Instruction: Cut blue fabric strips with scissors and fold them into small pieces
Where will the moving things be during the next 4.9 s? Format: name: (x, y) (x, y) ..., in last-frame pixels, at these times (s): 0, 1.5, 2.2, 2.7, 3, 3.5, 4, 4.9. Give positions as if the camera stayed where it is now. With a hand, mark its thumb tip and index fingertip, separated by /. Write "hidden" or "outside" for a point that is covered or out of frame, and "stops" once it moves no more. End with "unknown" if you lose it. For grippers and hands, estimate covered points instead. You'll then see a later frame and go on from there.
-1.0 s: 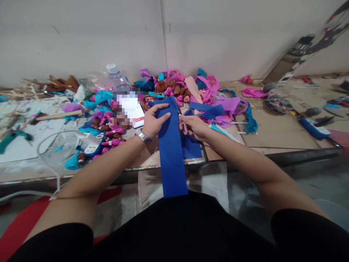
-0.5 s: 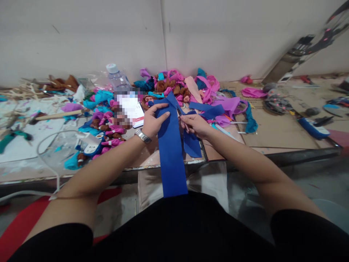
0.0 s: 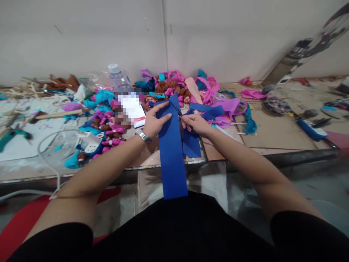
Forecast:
left hand: (172, 115)/(169, 103) (170, 111)/(162, 99) (165, 109)/(160, 109) (167, 110)/(164, 107) (167, 110)/(165, 108) (171, 113)/(166, 115) (170, 112)/(163, 118) (170, 111)/(163, 118)
right hand: (181, 116)/(184, 127) (180, 117)/(184, 128) (178, 120)/(182, 130) (176, 121)/(183, 131) stops

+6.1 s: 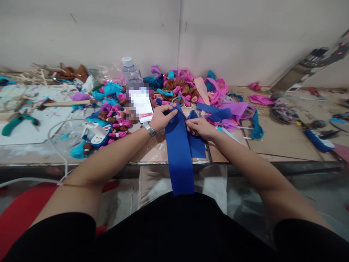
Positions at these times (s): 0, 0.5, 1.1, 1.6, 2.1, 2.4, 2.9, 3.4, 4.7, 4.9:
left hand: (179, 110)/(174, 116) (179, 111)/(173, 116) (180, 112)/(174, 117) (179, 109)/(168, 118) (178, 108)/(173, 114) (180, 111)/(176, 105) (178, 114)/(179, 107) stops

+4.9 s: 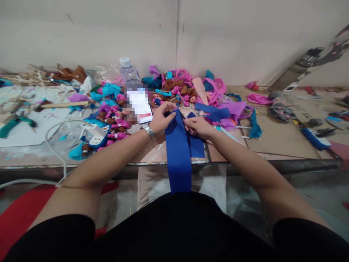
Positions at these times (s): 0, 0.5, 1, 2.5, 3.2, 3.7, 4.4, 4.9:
long blue fabric strip: (178, 150) (178, 150) (178, 150) (178, 150) (178, 150) (178, 150) (177, 146) (178, 143)
small metal scissors: (183, 119) (183, 118) (183, 119) (183, 119) (183, 120) (183, 119) (189, 124) (194, 116)
left hand: (175, 114)/(176, 108) (175, 114)/(176, 108) (174, 114)/(175, 108) (174, 114)/(175, 108) (175, 115)/(176, 109) (175, 114)/(175, 108) (175, 108)/(167, 102) (174, 108)/(175, 108)
right hand: (183, 120)/(187, 130) (183, 119)/(187, 130) (183, 119)/(183, 126) (183, 120)/(183, 126) (183, 120)/(185, 128) (184, 119)/(182, 125) (179, 130)/(185, 129) (184, 134)/(191, 133)

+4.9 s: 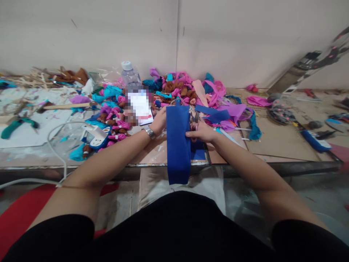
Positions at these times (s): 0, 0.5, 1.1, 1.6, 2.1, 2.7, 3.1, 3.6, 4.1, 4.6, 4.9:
long blue fabric strip: (178, 144) (196, 94) (202, 101) (189, 73) (185, 84) stops
long blue fabric strip: (198, 149) (198, 149) (189, 132) (192, 118) (181, 110) (183, 143) (185, 140) (176, 144) (173, 145) stops
small metal scissors: (194, 118) (221, 73) (204, 103) (202, 81) (201, 96) (200, 111) (198, 109) (191, 109) (186, 105) (186, 106) (189, 103)
left hand: (174, 110)/(175, 110) (183, 123)/(182, 124) (178, 112)/(179, 112) (190, 121)/(196, 111) (170, 141)/(173, 117) (151, 144)/(142, 124) (153, 138)/(152, 127) (142, 152)/(142, 137) (143, 154)/(143, 139) stops
right hand: (184, 135)/(191, 134) (212, 60)/(210, 77) (192, 111)/(193, 105) (197, 82)/(200, 82) (185, 103)/(184, 97) (202, 116)/(202, 113) (199, 112)/(199, 114) (188, 106)/(192, 117) (186, 104)/(190, 113) (186, 105)/(192, 116) (190, 105)/(194, 110)

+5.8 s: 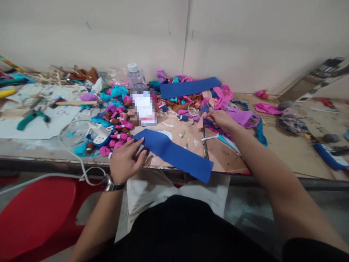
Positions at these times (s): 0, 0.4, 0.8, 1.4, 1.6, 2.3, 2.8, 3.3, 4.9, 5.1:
long blue fabric strip: (174, 155) (160, 144) (157, 144) (165, 146) (153, 152) (135, 141) (152, 143) (151, 142) (151, 147) (151, 147)
left hand: (144, 152)/(143, 140) (141, 148)/(127, 129) (150, 163)/(142, 142) (164, 177)/(147, 150) (161, 170)/(161, 153) (118, 145)/(100, 128) (132, 148)/(123, 132) (133, 147)/(123, 130) (188, 142)/(185, 140) (185, 134)/(183, 131)
right hand: (209, 107)/(206, 118) (205, 119)/(206, 120) (204, 123)/(205, 118) (167, 158)/(162, 154) (164, 164)/(163, 164) (179, 148)/(179, 146) (187, 143)/(188, 138) (189, 141)/(188, 138) (191, 139)/(192, 140) (189, 139)/(192, 140)

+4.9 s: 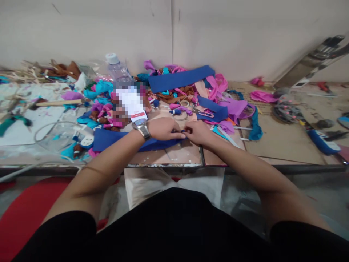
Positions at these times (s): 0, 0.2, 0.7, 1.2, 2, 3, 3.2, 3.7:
left hand: (182, 137)/(179, 135) (178, 129)/(177, 126) (181, 140)/(182, 130) (179, 133)/(180, 132) stops

